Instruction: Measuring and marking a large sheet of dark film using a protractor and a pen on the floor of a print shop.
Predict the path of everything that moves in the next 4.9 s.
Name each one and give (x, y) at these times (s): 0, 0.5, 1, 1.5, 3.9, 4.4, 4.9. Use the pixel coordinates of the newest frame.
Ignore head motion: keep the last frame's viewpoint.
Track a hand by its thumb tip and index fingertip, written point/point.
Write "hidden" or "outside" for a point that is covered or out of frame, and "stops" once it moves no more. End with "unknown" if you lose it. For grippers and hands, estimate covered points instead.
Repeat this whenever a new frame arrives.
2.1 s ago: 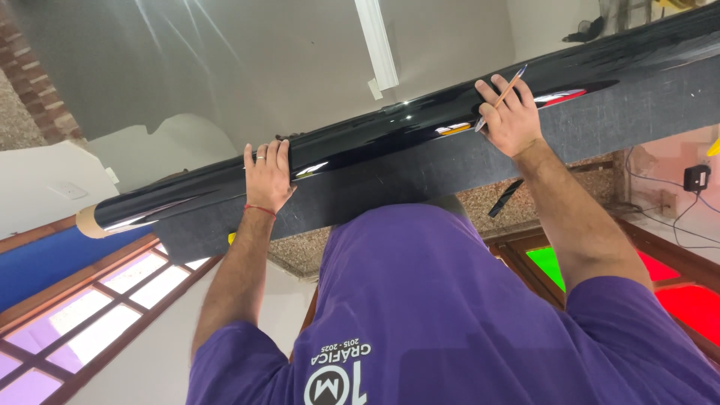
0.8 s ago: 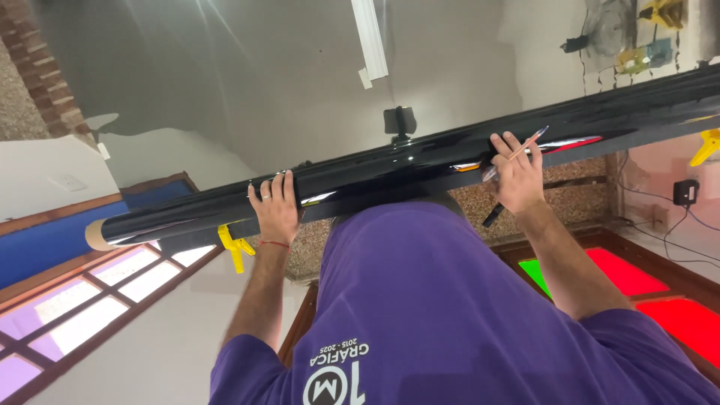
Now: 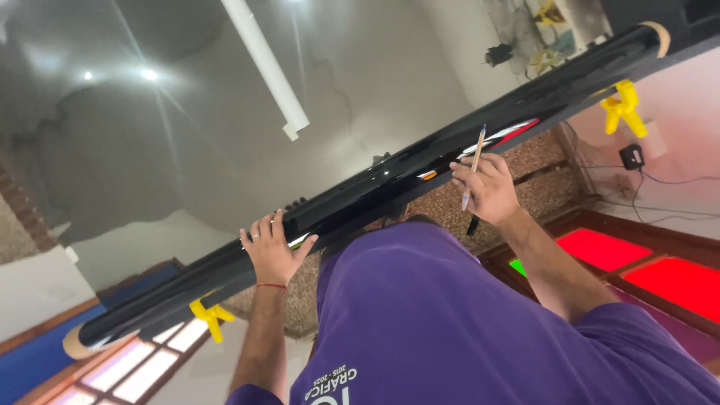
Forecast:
roll of dark glossy film: (388, 182) (386, 182) (395, 176) (356, 199) (350, 232) (366, 213) (325, 194)
orange ballpoint pen: (475, 165) (541, 167) (650, 23) (504, 100) hidden hidden (519, 32)
left hand: (315, 238)/(279, 213) (355, 200)/(332, 169) (462, 142)/(437, 124) (442, 199)/(421, 190) (465, 113)/(455, 105) (462, 110)/(454, 102) (421, 211)/(392, 194)
right hand: (451, 181)/(454, 176) (528, 159)/(544, 160) (657, 17)/(659, 4) (512, 93)/(510, 81) unknown

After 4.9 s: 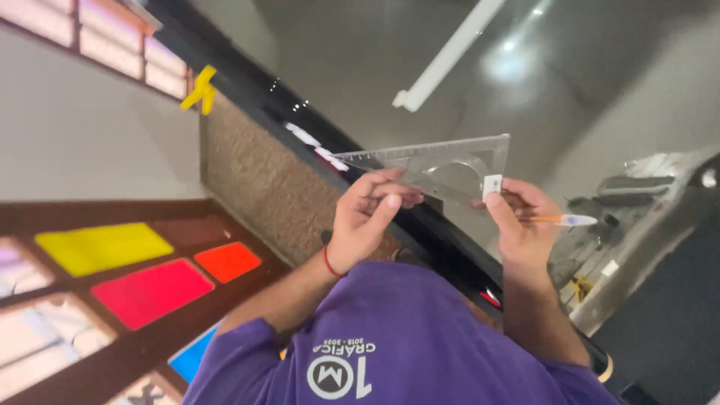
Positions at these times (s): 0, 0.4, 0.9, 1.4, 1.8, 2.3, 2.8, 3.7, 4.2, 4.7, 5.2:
orange ballpoint pen: (554, 219) (336, 216) (233, 144) (136, 33) (126, 28) outside outside outside outside outside outside
clear set square with protractor: (456, 169) (251, 181) (111, 117) (104, 73) outside outside outside outside outside outside outside
left hand: (399, 198)/(402, 173) (180, 198)/(196, 187) (83, 111)/(108, 114) (101, 73)/(106, 78) outside outside outside outside outside outside outside
right hand: (485, 196)/(495, 181) (286, 209)/(292, 193) (218, 134)/(219, 131) (125, 20)/(128, 19) (123, 17)/(130, 12) outside outside outside outside outside outside

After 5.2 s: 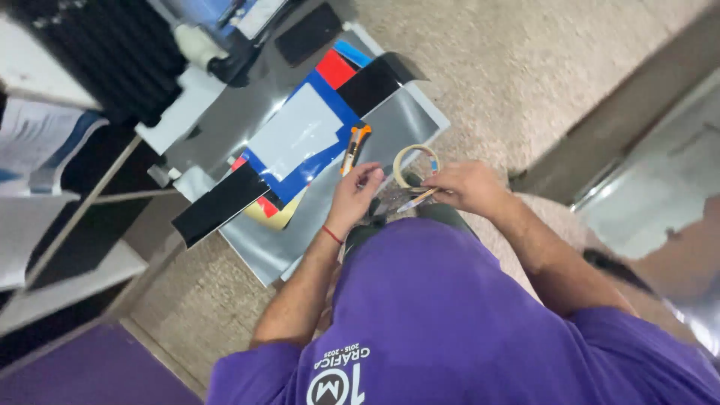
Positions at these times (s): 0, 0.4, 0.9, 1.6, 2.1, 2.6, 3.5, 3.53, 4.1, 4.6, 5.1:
orange ballpoint pen: (417, 200) (517, 291) outside outside outside outside outside outside outside outside outside
clear set square with protractor: (396, 204) (515, 267) (660, 375) outside outside stops
roll of masking tape: (415, 166) (519, 235) (712, 341) outside outside outside outside outside outside outside outside
left hand: (380, 171)/(379, 165) (484, 218)/(475, 222) (651, 311)/(640, 309) outside outside outside outside outside outside outside outside
right hand: (430, 195)/(425, 184) (528, 288)/(532, 273) outside outside outside outside outside outside outside outside outside

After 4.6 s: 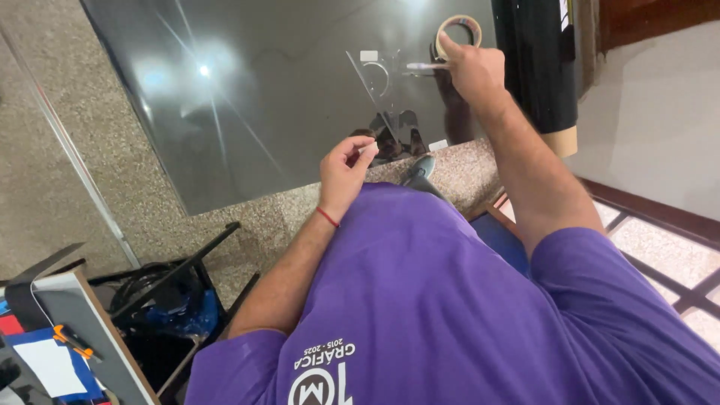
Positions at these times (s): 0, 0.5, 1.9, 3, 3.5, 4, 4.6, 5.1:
orange ballpoint pen: (429, 66) (471, 159) (477, 127) (479, 127) (507, 127) (502, 129) (523, 144) (499, 106)
clear set square with protractor: (377, 80) (377, 80) (377, 80) (377, 80) (377, 80) (391, 82) (447, 107) (474, 120)
small piece of masking tape: (371, 147) (445, 176) (474, 144) stops
left hand: (374, 149)/(375, 144) (438, 175)/(440, 147) (467, 163)/(464, 152) (460, 146)/(469, 149) (470, 146)/(468, 145) (404, 102)/(372, 100) (409, 137)/(413, 125) (439, 142)/(436, 125)
right hand: (456, 64)/(440, 38) (444, 181)/(449, 163) (475, 143)/(486, 149) (474, 141)/(486, 151) (479, 138)/(498, 150) (479, 140)/(492, 146) (500, 150)/(503, 145) (480, 127)/(482, 125)

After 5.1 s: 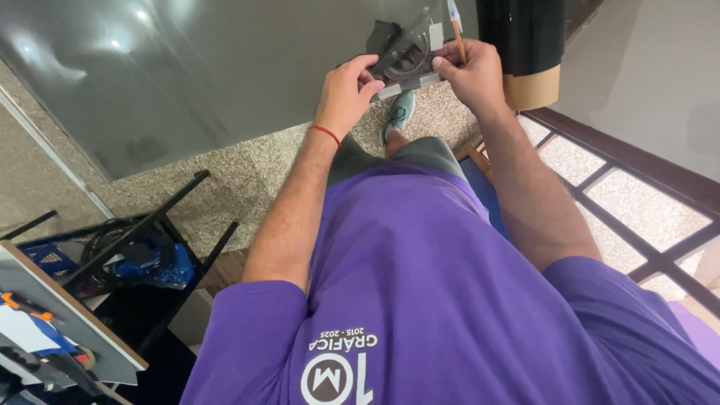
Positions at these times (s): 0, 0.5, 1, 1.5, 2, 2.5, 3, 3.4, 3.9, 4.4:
orange ballpoint pen: (458, 32) (445, 35) (436, 39) (426, 45) (427, 47) (419, 48) (439, 66) (431, 74) (453, 76) (475, 60)
clear set square with protractor: (409, 56) (396, 63) (391, 64) (382, 68) (381, 68) (378, 70) (380, 69) (378, 68) (365, 67) (369, 63)
left hand: (380, 83)/(378, 59) (390, 98)/(397, 94) (380, 86)/(401, 86) (378, 86)/(402, 87) (378, 86)/(402, 91) (385, 88)/(401, 98) (383, 87)/(399, 95) (379, 86)/(398, 95) (358, 80)/(389, 92) (430, 75)/(434, 73)
right hand: (434, 61)/(437, 58) (426, 65)/(430, 63) (419, 62)/(431, 61) (409, 68)/(425, 70) (409, 67)/(425, 70) (406, 69)/(422, 71) (436, 81)/(447, 62) (435, 82)/(439, 77) (438, 93)/(439, 95) (441, 77)/(449, 87)

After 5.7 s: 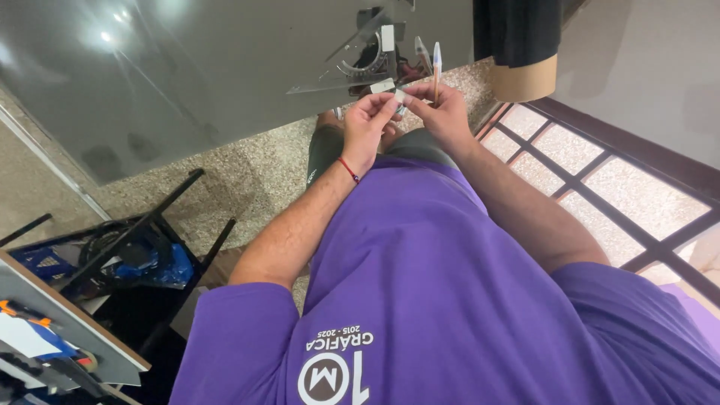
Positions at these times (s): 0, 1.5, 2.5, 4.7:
orange ballpoint pen: (436, 73) (456, 55) (376, 9) outside
clear set square with protractor: (360, 58) (360, 58) (367, 49) (393, 28)
small piece of masking tape: (399, 97) (402, 79) (400, 70) (400, 70)
left hand: (395, 101)/(394, 96) (404, 82)/(410, 88) (400, 105)/(400, 95) (415, 45)/(411, 43)
right hand: (402, 98)/(405, 89) (414, 72)/(443, 81) (403, 56)/outside outside

